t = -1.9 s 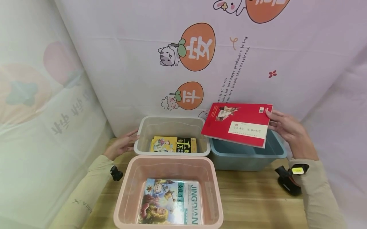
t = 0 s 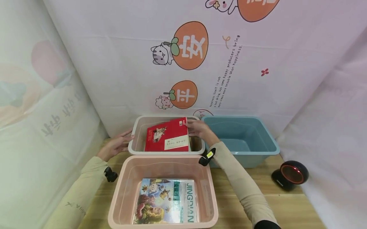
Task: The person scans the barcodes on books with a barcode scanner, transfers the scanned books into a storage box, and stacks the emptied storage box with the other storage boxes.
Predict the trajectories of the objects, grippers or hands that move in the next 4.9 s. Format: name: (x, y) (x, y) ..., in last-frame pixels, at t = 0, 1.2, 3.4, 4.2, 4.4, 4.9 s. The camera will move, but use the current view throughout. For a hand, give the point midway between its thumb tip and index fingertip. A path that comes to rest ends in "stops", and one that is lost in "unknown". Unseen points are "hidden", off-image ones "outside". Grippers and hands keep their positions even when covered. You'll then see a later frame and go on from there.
red book: (168, 136) (168, 144) stops
teal and white illustrated JINGDIAN book: (166, 201) (166, 201) (166, 202) (164, 200) (165, 196) (166, 193)
right hand: (188, 122) (170, 133) (178, 188) (178, 184) (177, 178) (176, 170)

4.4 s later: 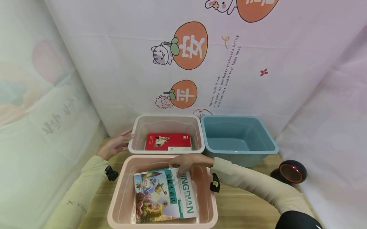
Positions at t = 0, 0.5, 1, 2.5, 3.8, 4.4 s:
teal and white illustrated JINGDIAN book: (165, 195) (166, 192) (163, 195) (176, 171) (226, 131) (254, 132)
right hand: (176, 177) (176, 169) (179, 174) (192, 143) (250, 107) (281, 110)

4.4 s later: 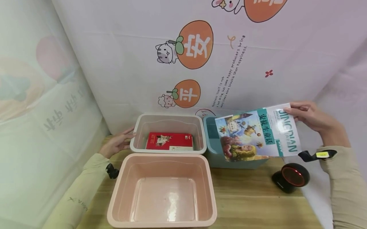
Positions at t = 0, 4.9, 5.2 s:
teal and white illustrated JINGDIAN book: (258, 134) hidden (213, 126)

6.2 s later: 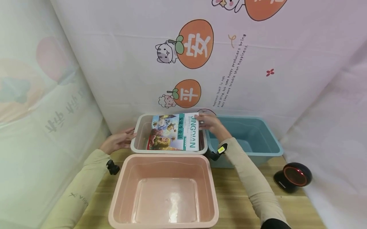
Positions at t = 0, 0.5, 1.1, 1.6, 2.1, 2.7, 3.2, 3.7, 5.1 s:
teal and white illustrated JINGDIAN book: (174, 132) (171, 138) (170, 143) stops
pink plastic storage box: (165, 191) (165, 191) (165, 191) (165, 191) (165, 191) (165, 191) (164, 191) (164, 191) (185, 171)
right hand: (198, 116) (195, 117) (200, 122) (203, 134) (212, 155) (212, 165) (208, 174) (210, 173) (234, 147)

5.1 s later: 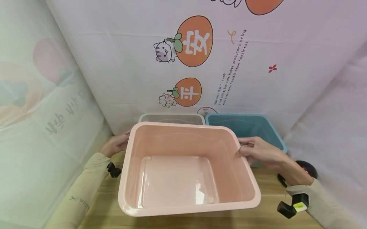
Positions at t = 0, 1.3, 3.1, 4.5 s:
pink plastic storage box: (186, 170) (244, 114) hidden (246, 133)
right hand: (235, 147) (288, 104) unknown

